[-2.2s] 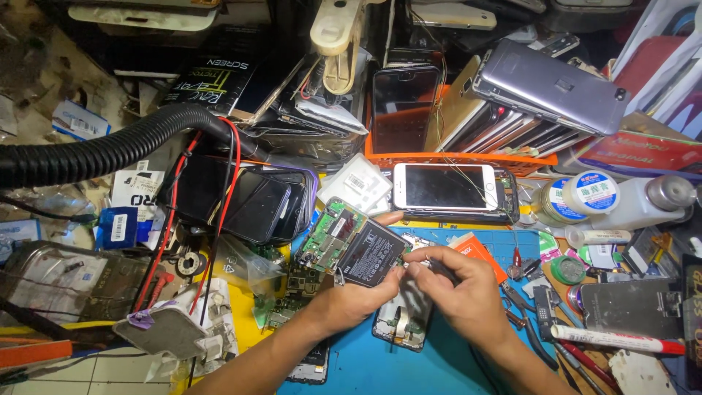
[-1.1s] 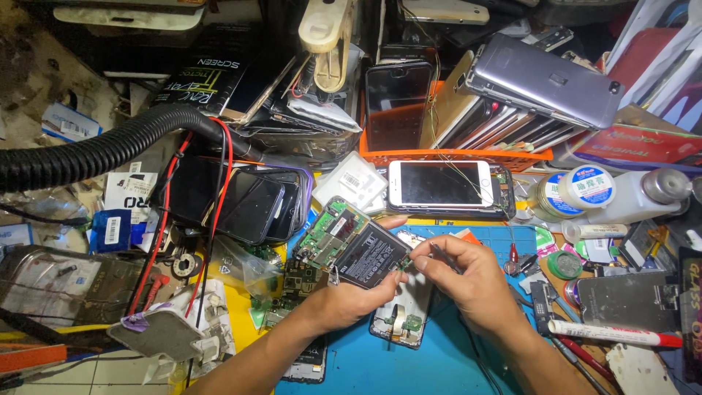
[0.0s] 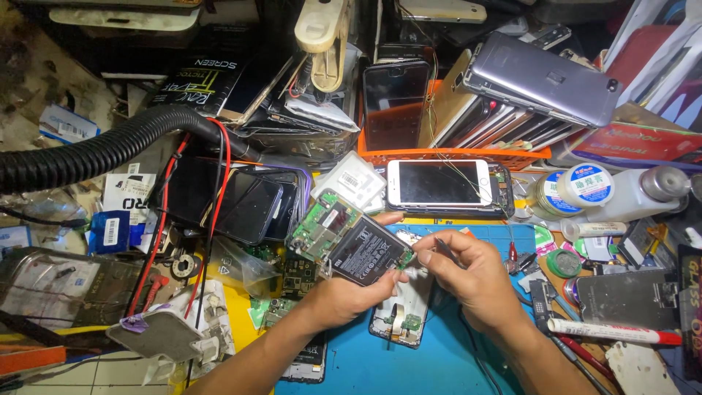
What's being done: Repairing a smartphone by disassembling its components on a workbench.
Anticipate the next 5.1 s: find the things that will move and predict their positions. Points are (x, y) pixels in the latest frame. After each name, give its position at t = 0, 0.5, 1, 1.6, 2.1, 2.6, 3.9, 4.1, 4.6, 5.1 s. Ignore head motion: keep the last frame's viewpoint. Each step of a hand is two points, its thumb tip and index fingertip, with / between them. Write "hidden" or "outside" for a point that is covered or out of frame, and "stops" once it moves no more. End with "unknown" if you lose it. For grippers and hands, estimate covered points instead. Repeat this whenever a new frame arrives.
opened phone with black battery and green board: (351, 241) (346, 229) (344, 228) (352, 230) (325, 221) (327, 221) (332, 223) (336, 226) (363, 246) (360, 241)
small green circuit board: (405, 259) (387, 272) (381, 265) (388, 274) (394, 301) (412, 286) stops
silver perforated tweezers: (448, 255) (442, 266) (456, 295) hidden hidden (481, 342) stops
orange phone battery: (465, 249) (465, 249) (465, 249) (465, 249) (465, 249) (465, 261) (508, 253) stops
tiny metal phone part: hidden hidden hidden hidden hidden hidden (433, 311) (435, 306) (439, 278) hidden
left hand: (398, 273)/(397, 218) (383, 259)/(394, 210) (379, 254)/(389, 206) (383, 258)/(395, 217) (370, 245)/(369, 196) (372, 247)/(372, 202) (370, 241)/(373, 202) (369, 246)/(375, 209) (383, 270)/(405, 244) (383, 265)/(404, 236)
right hand: (420, 254)/(416, 254) (406, 269)/(408, 246) (440, 244)/(437, 231) (410, 297)/(394, 277) (406, 293)/(402, 285) (457, 286)/(466, 236) (436, 324)/(439, 326) (452, 306)/(457, 305) (448, 276)/(447, 278) (451, 282)/(452, 283)

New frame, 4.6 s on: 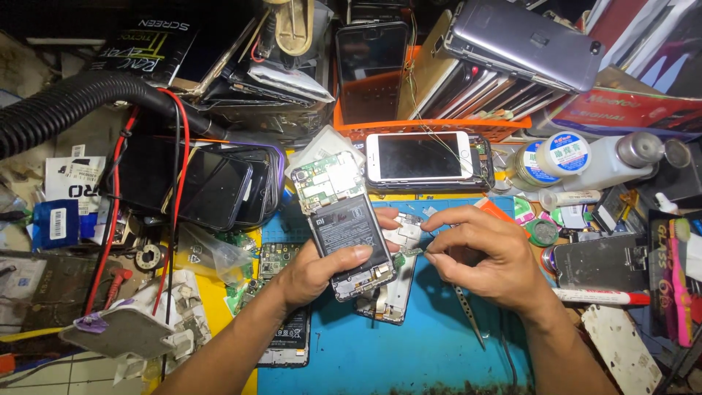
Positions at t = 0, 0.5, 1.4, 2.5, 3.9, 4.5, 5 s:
opened phone with black battery and green board: (343, 225) (341, 220) (331, 240) (361, 264) (363, 267) (358, 263) (353, 258)
left hand: (366, 249)/(388, 221) (365, 244)/(387, 212) (385, 274)/(396, 225) (377, 243)/(376, 239) (373, 241)/(379, 234) (364, 233)/(378, 188) (360, 238)/(373, 186)
right hand: (432, 252)/(432, 254) (436, 257)/(436, 258) (395, 259)/(395, 227) (397, 244)/(401, 242) (397, 239)/(412, 253) (402, 232)/(408, 238) (393, 232)/(391, 231)

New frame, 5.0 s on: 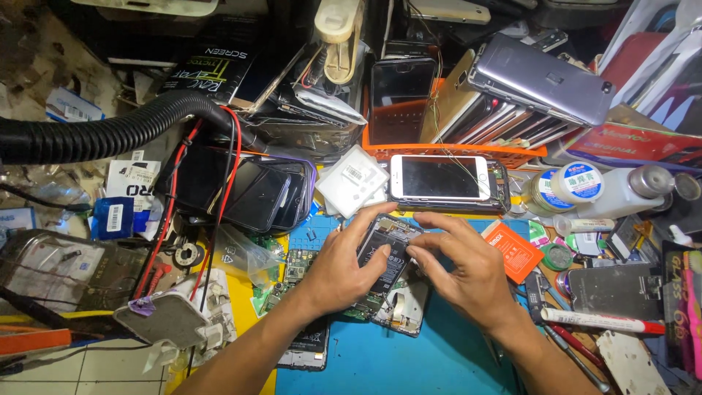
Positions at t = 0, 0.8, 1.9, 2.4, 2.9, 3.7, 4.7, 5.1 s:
opened phone with black battery and green board: (376, 267) (357, 258) (365, 259) (366, 261) (358, 262) (363, 261) (366, 262) (364, 267)
left hand: (383, 249)/(397, 202) (386, 244)/(382, 196) (381, 239)/(375, 194) (370, 241)/(378, 180) (373, 239)/(370, 179) (383, 239)/(392, 199) (387, 241)/(396, 210) (392, 244)/(399, 234)
right hand: (414, 245)/(413, 244) (385, 222)/(385, 225) (471, 236)/(465, 237) (393, 245)/(391, 243) (381, 228)/(396, 252) (394, 232)/(421, 255) (403, 241)/(425, 246) (400, 245)/(427, 250)

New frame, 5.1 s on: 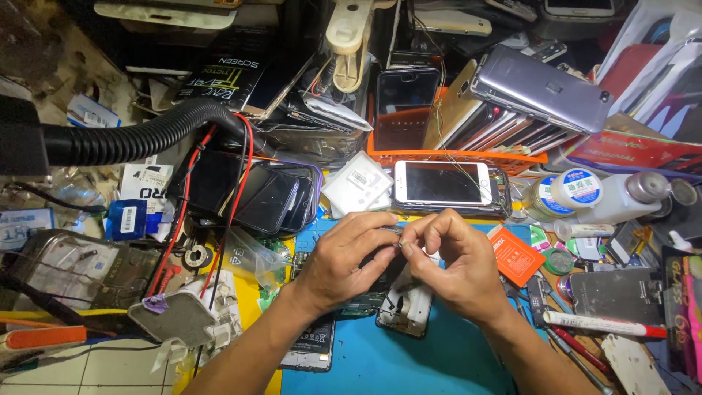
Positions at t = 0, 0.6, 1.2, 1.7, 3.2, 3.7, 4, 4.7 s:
opened phone with black battery and green board: (370, 269) (363, 275) (363, 275) (363, 275) (373, 258) (369, 252) (371, 256) (384, 254)
black screen protector sheet with printed side: (682, 309) (682, 309) (682, 309) (682, 309) (682, 309) (682, 309) (682, 309) (679, 275)
tiny metal phone part: (399, 240) (394, 229) (384, 235) (384, 231) hidden hidden hidden hidden
left hand: (397, 246)/(404, 237) (379, 232)/(389, 229) (381, 235)/(389, 227) (383, 235)/(387, 221) (378, 227)/(369, 199) (364, 215)/(352, 193) (366, 217)/(355, 194) (364, 217)/(362, 204)
right hand: (404, 248)/(431, 252) (402, 238)/(403, 223) (371, 240)/(380, 239) (378, 238)/(382, 237) (613, 264)/(609, 254) outside outside (701, 307)/outside

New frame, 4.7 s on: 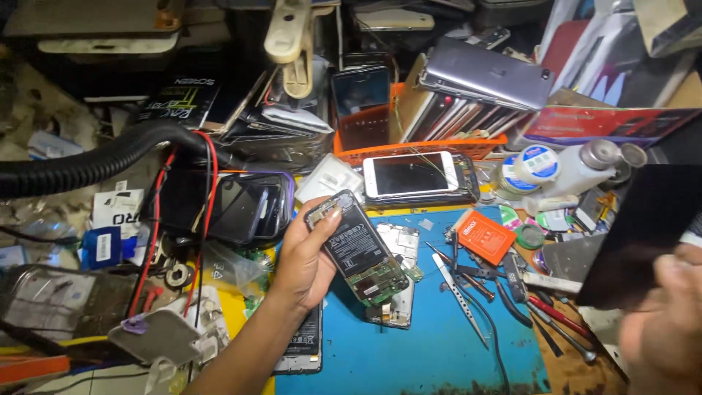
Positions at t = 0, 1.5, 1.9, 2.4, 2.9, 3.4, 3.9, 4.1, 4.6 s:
opened phone with black battery and green board: (358, 249) (344, 260) (345, 264) (352, 264) (348, 260) (339, 252) (330, 246) (332, 246) (336, 255)
black screen protector sheet with printed side: (641, 236) (610, 111) (609, 109) (556, 134) (447, 179) (441, 189) (429, 199) (433, 195) (477, 168)
left hand: (335, 215)/(333, 204) (343, 216)/(348, 207) (349, 222)/(355, 215) (353, 224)/(365, 221) (349, 226)/(361, 218) (334, 215)/(350, 207) (321, 210)/(331, 194) (324, 211)/(332, 193) (333, 218)/(346, 213)
right hand: (663, 264)/(666, 247) (624, 148)/(638, 150) (620, 149)/(641, 160) (475, 200)/(473, 197) (390, 231)/(392, 236) (390, 247)/(393, 251) (383, 253)/(388, 257) (386, 252)/(390, 263) (416, 232)/(417, 235)

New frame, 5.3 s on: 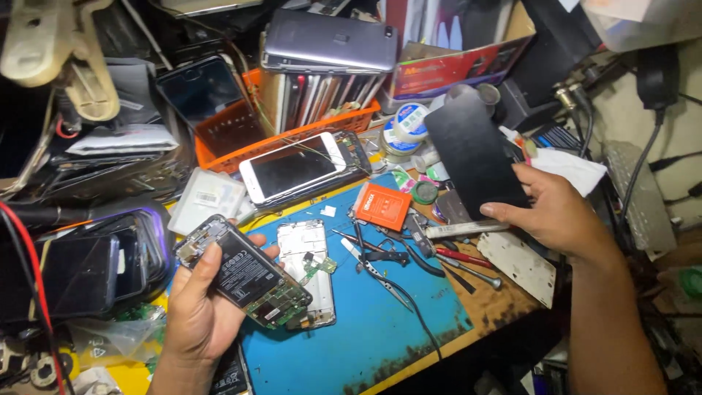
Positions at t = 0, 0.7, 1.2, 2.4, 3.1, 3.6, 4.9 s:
opened phone with black battery and green board: (244, 272) (233, 270) (222, 261) (243, 267) (262, 287) (253, 274) (256, 276)
black screen protector sheet with printed side: (476, 154) (458, 177) stops
thin yellow pry tool: hidden hidden hidden (548, 198) (329, 290) (315, 255) (295, 271)
left hand: (215, 249)/(234, 229) (210, 255)/(220, 232) (205, 246)/(215, 230) (234, 255)/(245, 238) (259, 272)/(278, 246) (250, 261)/(269, 240) (260, 262)/(277, 253)
right hand: (485, 208)/(490, 198) (463, 297)/(460, 284) (565, 231)/(563, 220) (551, 216)/(553, 229) (342, 308)/(339, 299) (324, 259)/(311, 248) (299, 270)/(303, 274)

